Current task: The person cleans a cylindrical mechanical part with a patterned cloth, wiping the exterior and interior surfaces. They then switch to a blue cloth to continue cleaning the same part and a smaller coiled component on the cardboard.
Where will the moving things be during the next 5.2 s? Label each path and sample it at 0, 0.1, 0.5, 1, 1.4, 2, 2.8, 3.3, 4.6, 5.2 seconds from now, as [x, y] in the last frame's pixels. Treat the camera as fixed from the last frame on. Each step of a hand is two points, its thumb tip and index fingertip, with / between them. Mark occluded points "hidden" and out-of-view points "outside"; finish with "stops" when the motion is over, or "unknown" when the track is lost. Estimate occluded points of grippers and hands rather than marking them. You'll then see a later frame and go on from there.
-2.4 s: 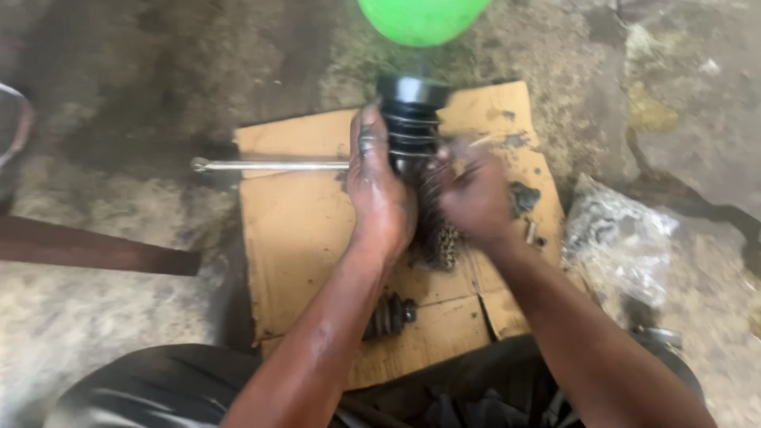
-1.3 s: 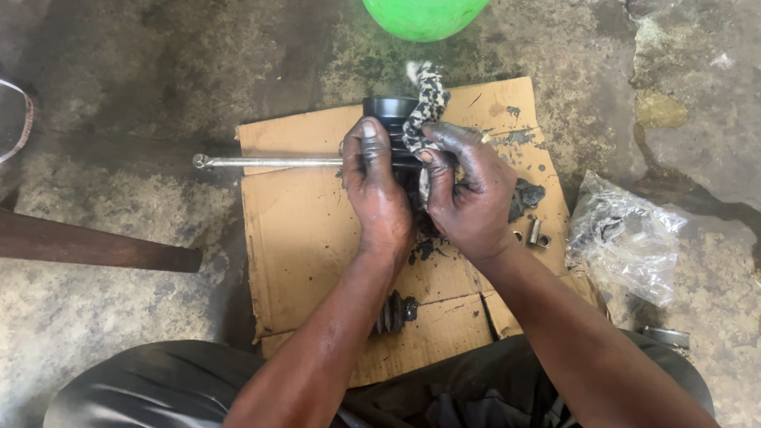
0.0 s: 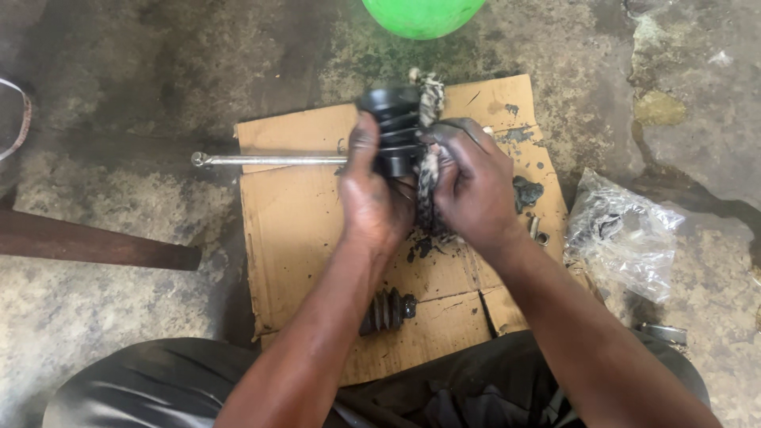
shiny black ribbed rubber boot: [396, 131] [401, 115] [410, 121] [400, 123] [400, 137] [397, 135] [394, 125] [435, 144] [392, 134] [393, 144]
black and white patterned cloth: [428, 149] [426, 201] [435, 196] [418, 212] [419, 209] [422, 204] [418, 194] [441, 228] [430, 205] [433, 206]
left hand: [359, 114]/[388, 105] [355, 115]/[389, 93] [408, 117]/[396, 87] [405, 111]/[393, 88] [396, 114]/[401, 93] [398, 113]/[391, 97] [365, 106]/[366, 63] [378, 92]/[430, 89] [336, 99]/[395, 80] [340, 107]/[396, 98]
right hand: [443, 147]/[422, 139] [442, 164]/[420, 158] [447, 140]/[440, 135] [406, 181]/[407, 154] [424, 173]/[405, 164] [407, 178]/[399, 156] [428, 168]/[422, 148] [434, 175]/[431, 143] [413, 164]/[425, 139] [416, 171]/[422, 161]

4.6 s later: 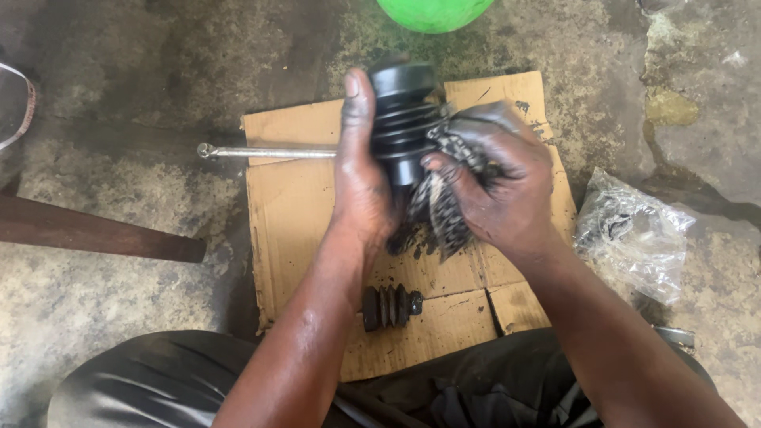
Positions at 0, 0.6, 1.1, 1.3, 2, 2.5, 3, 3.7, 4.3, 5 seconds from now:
shiny black ribbed rubber boot: [405, 122] [406, 133] [392, 136] [360, 105] [444, 129] [427, 121] [410, 117] [403, 144] [406, 159] [417, 156]
black and white patterned cloth: [442, 196] [445, 198] [436, 215] [445, 178] [510, 257] [473, 166] [472, 154] [451, 199] [446, 192] [458, 184]
left hand: [350, 84]/[410, 66] [354, 92]/[410, 85] [329, 94]/[406, 81] [299, 92]/[349, 52] [470, 163]/[438, 83] [421, 145]/[434, 82] [400, 134]/[402, 48] [381, 120]/[407, 75] [388, 106]/[424, 97] [413, 103]/[435, 92]
right hand: [426, 154]/[439, 128] [430, 161]/[436, 151] [434, 141]/[423, 156] [488, 106]/[450, 111] [496, 120]/[475, 124] [507, 134]/[481, 118] [507, 106]/[493, 87] [474, 144]/[482, 138] [441, 163]/[431, 157] [459, 154]/[448, 146]

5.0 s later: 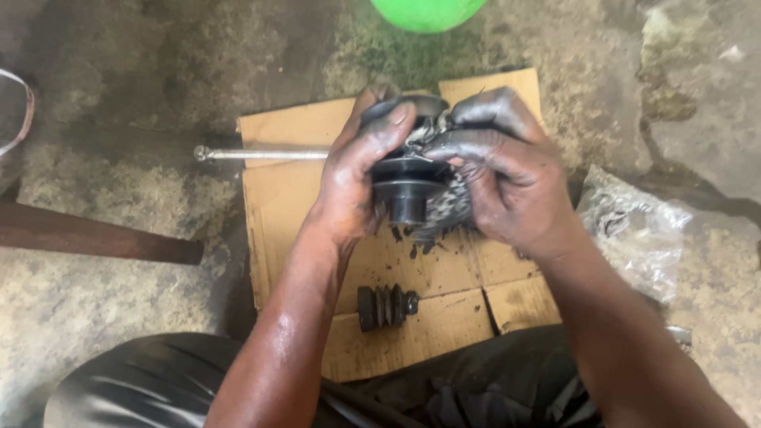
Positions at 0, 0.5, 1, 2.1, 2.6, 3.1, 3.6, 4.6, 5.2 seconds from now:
shiny black ribbed rubber boot: [407, 164] [412, 154] [418, 154] [411, 137] [427, 138] [404, 150] [396, 135] [393, 146] [387, 140]
black and white patterned cloth: [447, 190] [474, 159] [455, 184] [422, 190] [449, 178] [456, 170] [418, 195] [462, 207] [421, 207]
left hand: [399, 113]/[423, 101] [389, 89]/[396, 91] [397, 96]/[389, 93] [410, 107]/[394, 106] [404, 107]/[399, 108] [390, 112]/[415, 95] [422, 118]/[406, 100] [370, 106]/[387, 99] [340, 107]/[378, 90]
right hand: [447, 161]/[436, 154] [503, 123]/[494, 111] [471, 139]/[452, 123] [429, 164]/[434, 155] [468, 128]/[453, 118] [430, 167]/[445, 141] [425, 166]/[424, 159] [505, 123]/[502, 125] [444, 138]/[440, 141]

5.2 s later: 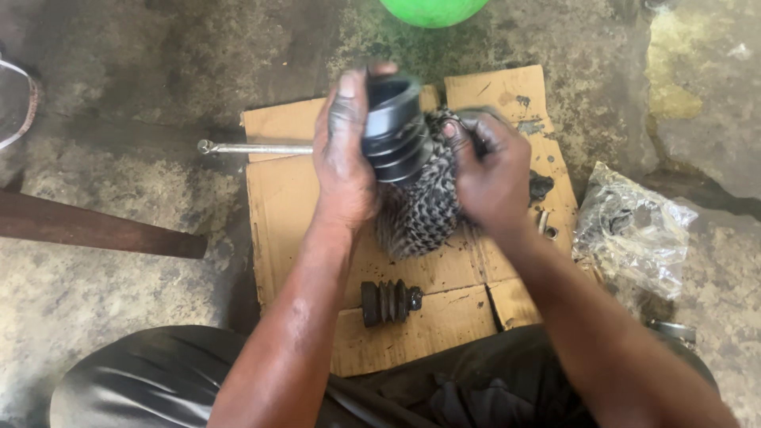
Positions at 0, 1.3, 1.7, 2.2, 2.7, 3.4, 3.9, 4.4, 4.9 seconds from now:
shiny black ribbed rubber boot: [394, 131] [510, 113] [448, 140] [459, 150] hidden hidden [474, 152] [488, 134] [472, 135]
black and white patterned cloth: [426, 200] [426, 165] [411, 135] [405, 112] [482, 162] [479, 138] [406, 163] [441, 164] [427, 146]
left hand: [347, 96]/[385, 81] [426, 183]/[427, 151] [421, 133]/[423, 152] [360, 107]/[377, 106] [451, 154]/[444, 111] [458, 152]/[448, 121] [393, 125]/[426, 138] [432, 143]/[436, 110] [429, 135]/[460, 130]
right hand: [450, 131]/[446, 134] [523, 99]/[486, 81] [425, 172]/[460, 114] [473, 113]/[452, 128] [469, 117]/[454, 123] [470, 132]/[456, 132] [452, 178]/[477, 141] [459, 128]/[463, 128] [436, 159]/[487, 93]

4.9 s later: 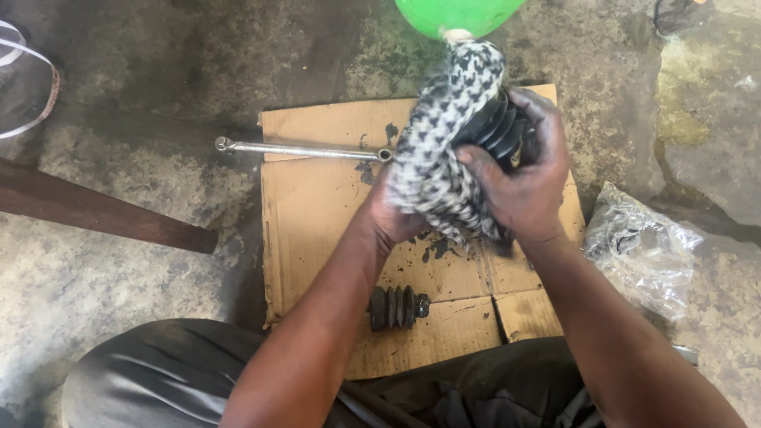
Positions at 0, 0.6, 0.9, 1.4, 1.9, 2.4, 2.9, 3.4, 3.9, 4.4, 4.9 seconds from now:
shiny black ribbed rubber boot: [493, 131] [416, 233] [500, 114] [474, 135] [492, 115] [487, 128] [384, 203] [383, 173] stops
black and white patterned cloth: [442, 143] [397, 120] [406, 111] [427, 153] [432, 133] [427, 197] [238, 91] [475, 134] [428, 153] [300, 196] [311, 194]
dusty ribbed rubber boot: [397, 308] [397, 308] [397, 308] [397, 308] [397, 308] [397, 308] [397, 308] [397, 308] [397, 308] [397, 308] [410, 256]
greasy blue cloth: [486, 212] [486, 212] [486, 212] [486, 212] [486, 212] [486, 212] [486, 212] [486, 212] [486, 212] [486, 212] [507, 177]
left hand: [445, 131]/[475, 128] [387, 119]/[399, 117] [395, 119]/[421, 116] [432, 141]/[433, 127] [440, 145]/[441, 119] [432, 147]/[450, 157] [212, 88]/[240, 69] [470, 148]/[469, 134] [426, 127]/[412, 115] [359, 249]/[350, 226] [403, 298]/[408, 228]
right hand: [454, 154]/[508, 91] [433, 246]/[415, 189] [501, 129]/[502, 80] [445, 175]/[476, 117] [487, 127]/[494, 93] [487, 164]/[503, 94] [367, 202]/[386, 184] [445, 112]/[487, 73] [423, 199]/[477, 46] [544, 204]/[531, 161] [571, 133]/[570, 133]

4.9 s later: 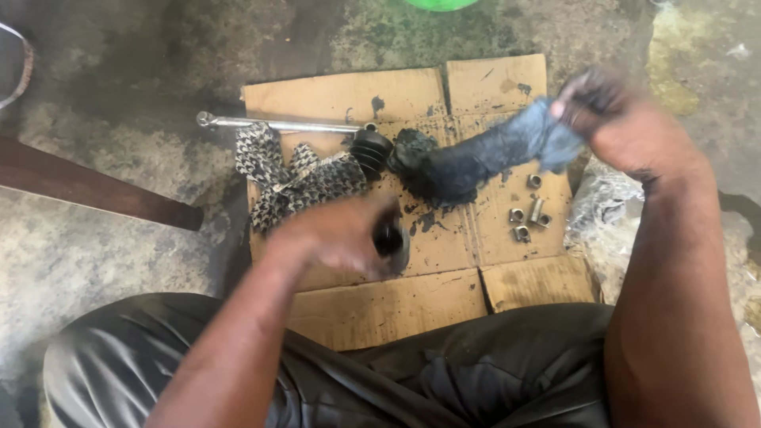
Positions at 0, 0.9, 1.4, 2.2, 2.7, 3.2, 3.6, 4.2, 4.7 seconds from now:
dusty ribbed rubber boot: [390, 238] [397, 128] [452, 122] [372, 69] [396, 80] [413, 114] [447, 126] [407, 85] [402, 72]
greasy blue cloth: [482, 155] [427, 117] [468, 184] [486, 162] [481, 127] [435, 138] [460, 189] [444, 136] [490, 117]
left hand: [386, 280]/[392, 210] [381, 106]/[401, 117] [464, 152]/[445, 92] [354, 72]/[342, 49] [388, 87]/[369, 63] [402, 87]/[425, 113] [453, 148]/[443, 95] [387, 82]/[394, 64] [405, 89]/[386, 53]
right hand: [558, 112]/[557, 112] [427, 147]/[446, 98] [462, 127]/[446, 133] [435, 222]/[449, 212] [542, 84]/[539, 99] [463, 128]/[470, 90] [456, 139]/[445, 130] [472, 110]/[456, 84] [544, 69]/[515, 63]

